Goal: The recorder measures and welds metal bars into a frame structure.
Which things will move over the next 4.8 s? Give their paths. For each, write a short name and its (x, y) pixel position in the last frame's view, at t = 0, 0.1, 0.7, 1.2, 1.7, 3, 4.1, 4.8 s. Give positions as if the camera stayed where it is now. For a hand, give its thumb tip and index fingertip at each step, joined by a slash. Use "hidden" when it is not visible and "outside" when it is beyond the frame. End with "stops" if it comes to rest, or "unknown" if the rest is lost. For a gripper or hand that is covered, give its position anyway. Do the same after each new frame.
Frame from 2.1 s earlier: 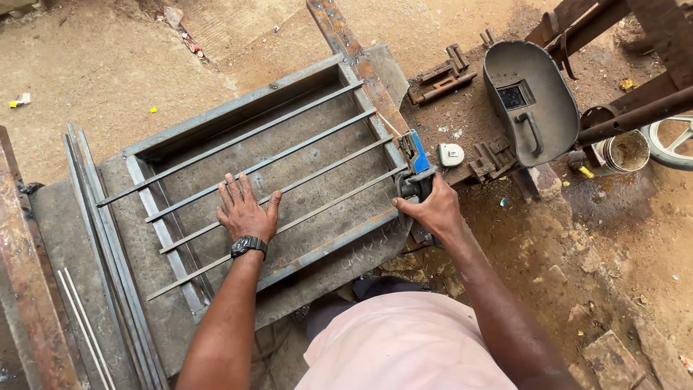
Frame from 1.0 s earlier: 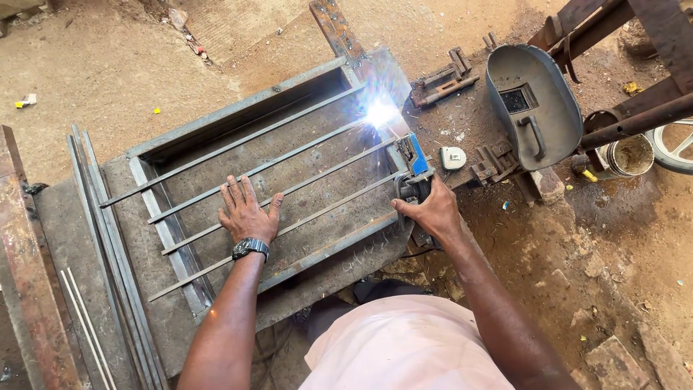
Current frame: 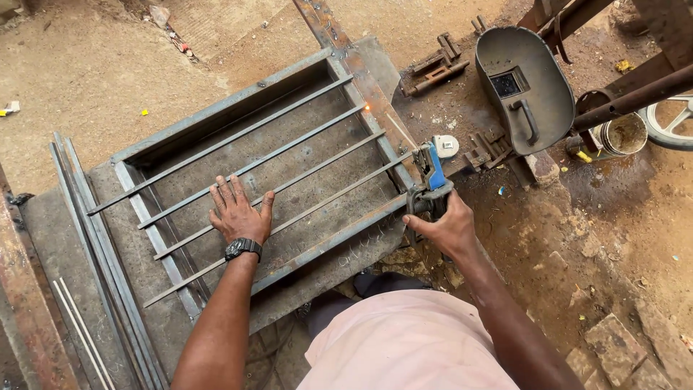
blue and black welding electrode holder: (435, 188) (438, 198) (412, 171) (406, 169) (406, 170) (427, 200) (424, 198) (453, 225)
right hand: (405, 219)/(435, 190) (408, 230)/(437, 202) (386, 203)/(414, 169) (382, 198)/(411, 168) (380, 198)/(407, 169) (401, 229)/(426, 201) (401, 227)/(428, 197) (423, 254)/(450, 224)

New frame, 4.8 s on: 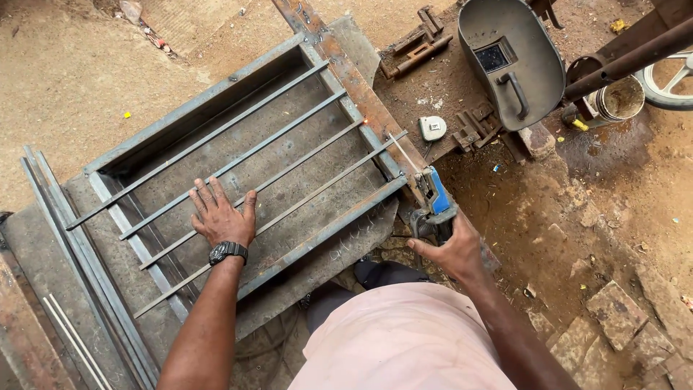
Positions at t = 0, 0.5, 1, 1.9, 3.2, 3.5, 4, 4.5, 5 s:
blue and black welding electrode holder: (439, 212) (435, 223) (432, 221) (431, 220) outside (166, 83) (165, 149) stops
left hand: (254, 193)/(213, 180) (254, 193)/(213, 179) (254, 194)/(212, 180) (255, 195)/(214, 182) (271, 202)/(228, 192) (273, 190)/(233, 179) (260, 189)/(223, 174) (262, 192)/(229, 178) (262, 190)/(223, 177)
right hand: (410, 244)/(437, 212) (409, 257)/(438, 225) (406, 253)/(434, 222) (406, 253)/(435, 220) outside (139, 75)/(153, 81) (159, 160)/(168, 139) (171, 168)/(175, 135) (170, 168)/(176, 139)

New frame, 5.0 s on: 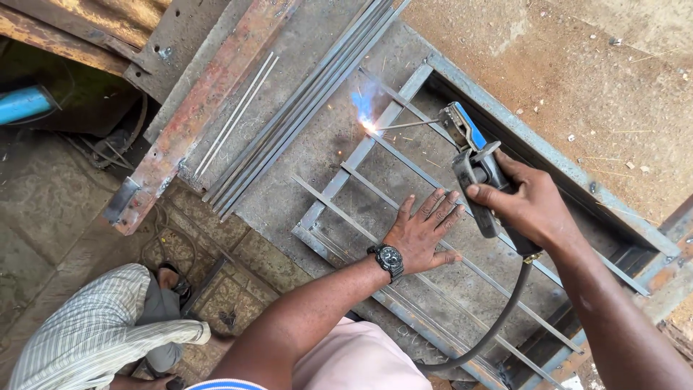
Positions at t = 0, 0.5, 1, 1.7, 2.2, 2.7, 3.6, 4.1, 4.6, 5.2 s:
blue and black welding electrode holder: (484, 165) (479, 174) (459, 198) (451, 203) (448, 206) (426, 220) (415, 229) (419, 227) (461, 220) outside
left hand: (458, 258)/(460, 206) (460, 257)/(454, 208) (458, 258)/(460, 216) (456, 256)/(449, 227) (453, 251)/(446, 224) (406, 190)/(450, 187) (468, 245)/(471, 198) (466, 241)/(471, 197) (453, 246)/(463, 200) (471, 238)/(471, 188)
right hand: (474, 190)/(500, 157) (459, 214)/(490, 169) (450, 238)/(472, 192) (442, 243)/(465, 197) (439, 247)/(468, 204) (422, 260)/(448, 208) (407, 275)/(431, 213) (410, 269)/(434, 215) (442, 258)/(466, 215) outside/(691, 379)

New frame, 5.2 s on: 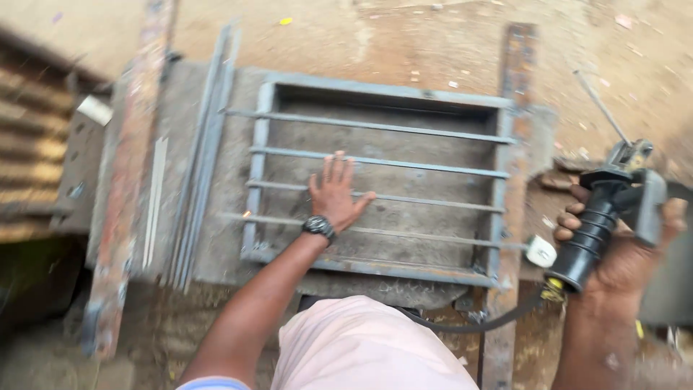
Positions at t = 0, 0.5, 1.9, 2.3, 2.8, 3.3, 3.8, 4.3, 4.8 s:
blue and black welding electrode holder: (612, 200) (557, 225) (524, 209) (523, 206) (524, 207) (662, 201) outside (340, 100) (330, 103)
left hand: (377, 197)/(354, 159) (388, 158)/(381, 118) (387, 155)/(379, 119) (388, 154)/(380, 118) (388, 154)/(381, 117) (390, 155)/(381, 118) (386, 167)/(375, 131) (379, 148)/(375, 145) (374, 148)/(377, 146)
right hand: (680, 216)/(579, 198) (523, 230)/(549, 230) (485, 221)/(528, 204) (486, 221)/(529, 206) (487, 222)/(527, 204) (685, 199)/(644, 183) outside (334, 109)/(344, 105) (326, 118)/(335, 102)

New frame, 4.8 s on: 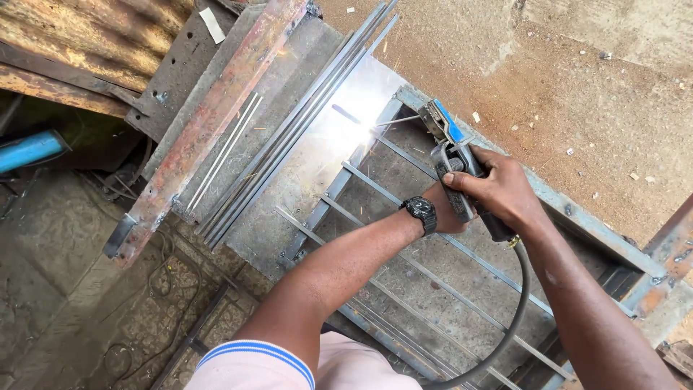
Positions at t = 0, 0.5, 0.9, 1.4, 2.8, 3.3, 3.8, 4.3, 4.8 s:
blue and black welding electrode holder: (459, 161) (460, 158) (458, 160) (467, 168) (608, 387) (597, 362) (594, 360) outside outside
left hand: (470, 209)/(474, 207) (477, 210)/(477, 204) (470, 212)/(468, 211) (472, 215)/(472, 208) (494, 205)/(469, 192) (495, 204)/(473, 190) (496, 205)/(475, 189) (498, 203)/(478, 186) (420, 267)/(428, 237)
right hand: (448, 180)/(462, 158) (451, 176)/(465, 151) (446, 187)/(461, 163) (460, 172)/(470, 158) (577, 387)/outside (565, 363)/(618, 368) (563, 362)/(618, 366) outside outside

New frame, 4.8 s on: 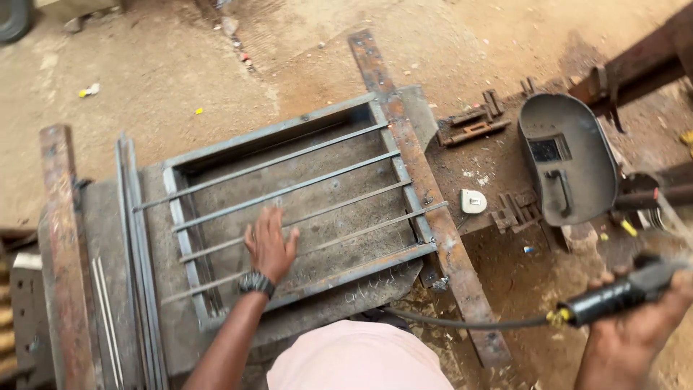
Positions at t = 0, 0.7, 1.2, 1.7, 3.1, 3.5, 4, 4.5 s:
blue and black welding electrode holder: (633, 287) (562, 280) (529, 277) hidden (510, 276) (510, 276) (510, 276) hidden
rectangular steel frame with four crossbars: (299, 210) (313, 201) (302, 205) (300, 201) (343, 187) (351, 175) stops
left hand: (291, 228)/(273, 207) (295, 297)/(290, 282) (291, 304)/(289, 287) (291, 290)/(285, 280) (330, 281)/(329, 274) (325, 269)/(329, 268) stops

